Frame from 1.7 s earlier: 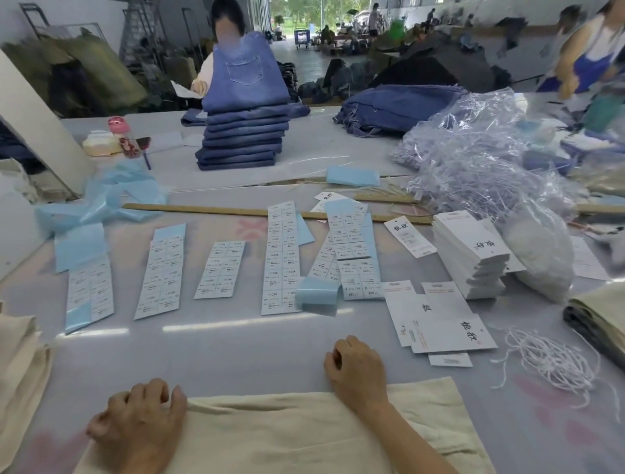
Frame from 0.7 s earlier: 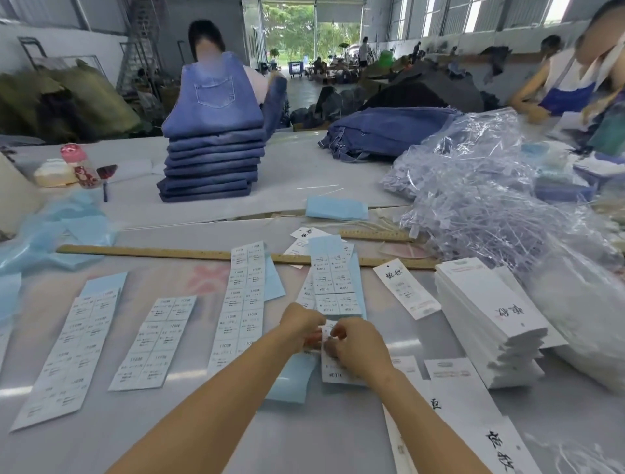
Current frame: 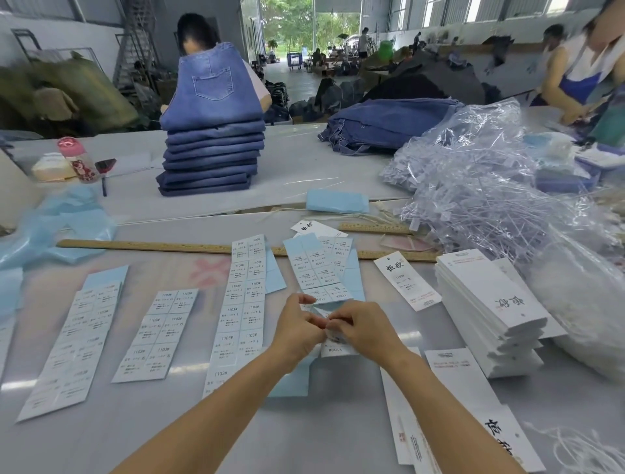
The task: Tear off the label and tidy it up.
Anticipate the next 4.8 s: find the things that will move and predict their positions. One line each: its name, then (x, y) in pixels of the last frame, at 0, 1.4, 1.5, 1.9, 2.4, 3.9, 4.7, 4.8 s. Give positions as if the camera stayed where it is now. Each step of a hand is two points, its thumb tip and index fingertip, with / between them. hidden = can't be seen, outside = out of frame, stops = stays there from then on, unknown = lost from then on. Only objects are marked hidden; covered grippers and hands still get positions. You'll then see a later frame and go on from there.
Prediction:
white printed hang tag: (496, 442) (496, 442) (496, 442) (496, 442) (496, 442) (468, 450) stops
small size sticker: (327, 324) (337, 304) (339, 302) (414, 283) (492, 419) (459, 432) (455, 435) (461, 431)
blue-backed sticker sheet: (337, 332) (343, 345) (344, 353) (346, 349) (345, 361) stops
left hand: (323, 337)/(315, 303) (314, 349)/(328, 323) (315, 350)/(327, 322) (336, 343)/(343, 319) (466, 467)/(446, 396) (462, 466)/(458, 418) (476, 472)/(448, 427) outside/(449, 422)
right hand: (331, 320)/(327, 324) (343, 297)/(343, 300) (347, 290)/(345, 291) (432, 283)/(441, 295) (532, 435)/(536, 439) (488, 439)/(493, 449) (474, 422)/(507, 418) (500, 418)/(514, 414)

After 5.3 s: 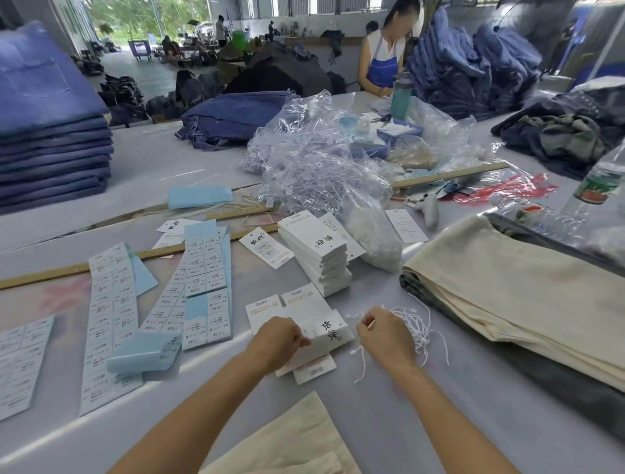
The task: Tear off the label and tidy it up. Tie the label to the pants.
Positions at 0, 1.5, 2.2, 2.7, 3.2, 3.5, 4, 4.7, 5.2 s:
white printed hang tag: (314, 346) (270, 381) (281, 392) (277, 398) (213, 409) (232, 424) outside outside outside
small size sticker: (312, 346) (272, 381) (281, 395) (277, 411) (209, 422) (229, 441) hidden hidden hidden
white tag string: (363, 337) (342, 338) (327, 360) (313, 345) (305, 327) (251, 368) outside outside outside
left hand: (310, 334)/(294, 341) (291, 335)/(286, 323) (301, 336)/(280, 328) (291, 340)/(298, 340) (225, 328)/(231, 328) (248, 350)/(254, 354) outside outside (304, 456)/(302, 467)
right hand: (365, 322)/(362, 326) (342, 331)/(339, 331) (300, 338)/(296, 335) (308, 347)/(305, 355) (386, 317)/(378, 317) (314, 360)/(306, 317) outside outside outside/(325, 463)

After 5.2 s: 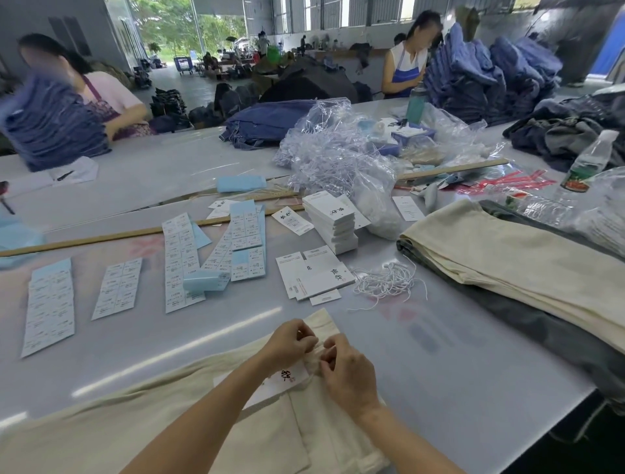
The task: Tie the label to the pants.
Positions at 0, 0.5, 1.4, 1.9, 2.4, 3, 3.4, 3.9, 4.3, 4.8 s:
white printed hang tag: (266, 384) (267, 384) (276, 376) stops
white tag string: (318, 350) (313, 353) (318, 330) (318, 333) (319, 332) (324, 332) (324, 332) (319, 331) stops
left hand: (314, 338)/(312, 340) (309, 345)/(313, 345) (315, 325)/(317, 321) (317, 326)/(319, 321) (319, 328)/(316, 322) (319, 331)/(304, 322) (319, 330)/(302, 321) (320, 328)/(303, 321) (321, 327)/(306, 325) (318, 328)/(318, 331)
right hand: (323, 354)/(327, 341) (320, 346)/(329, 360) (320, 326)/(316, 324) (324, 328)/(322, 324) (323, 329)/(320, 325) stops

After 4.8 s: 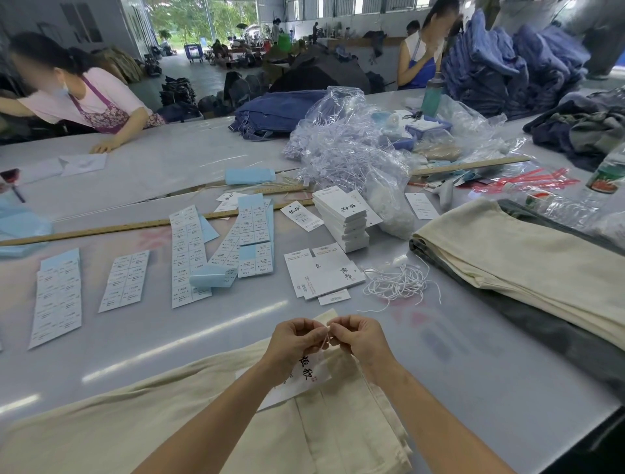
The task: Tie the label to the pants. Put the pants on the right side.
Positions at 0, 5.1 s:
right hand: (329, 329)/(325, 330) outside

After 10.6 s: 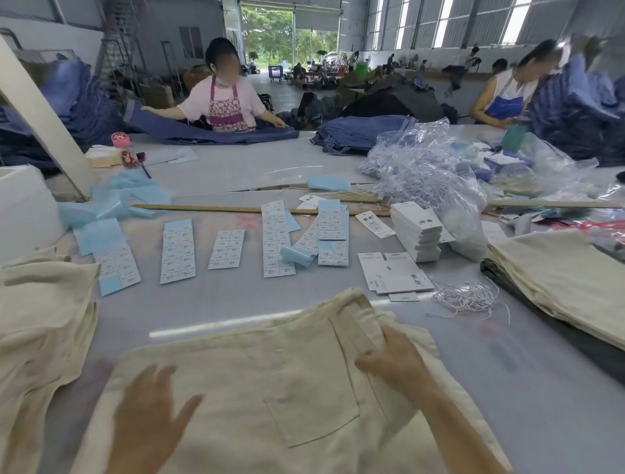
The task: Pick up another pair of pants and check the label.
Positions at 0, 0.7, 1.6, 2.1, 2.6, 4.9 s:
beige pants: (283, 396) (290, 400) (349, 401) (354, 391) (348, 376) (278, 388)
left hand: (214, 377)/(180, 380) (378, 378)/(429, 370) (431, 380)/(472, 382) (394, 364)/(375, 324) (346, 301)/(343, 312) (158, 371)/(141, 362)
right hand: (358, 361)/(362, 347) (458, 412)/(477, 408) (447, 391)/(440, 381) (441, 390)/(460, 374) (415, 362)/(406, 329) (381, 341)/(406, 312)

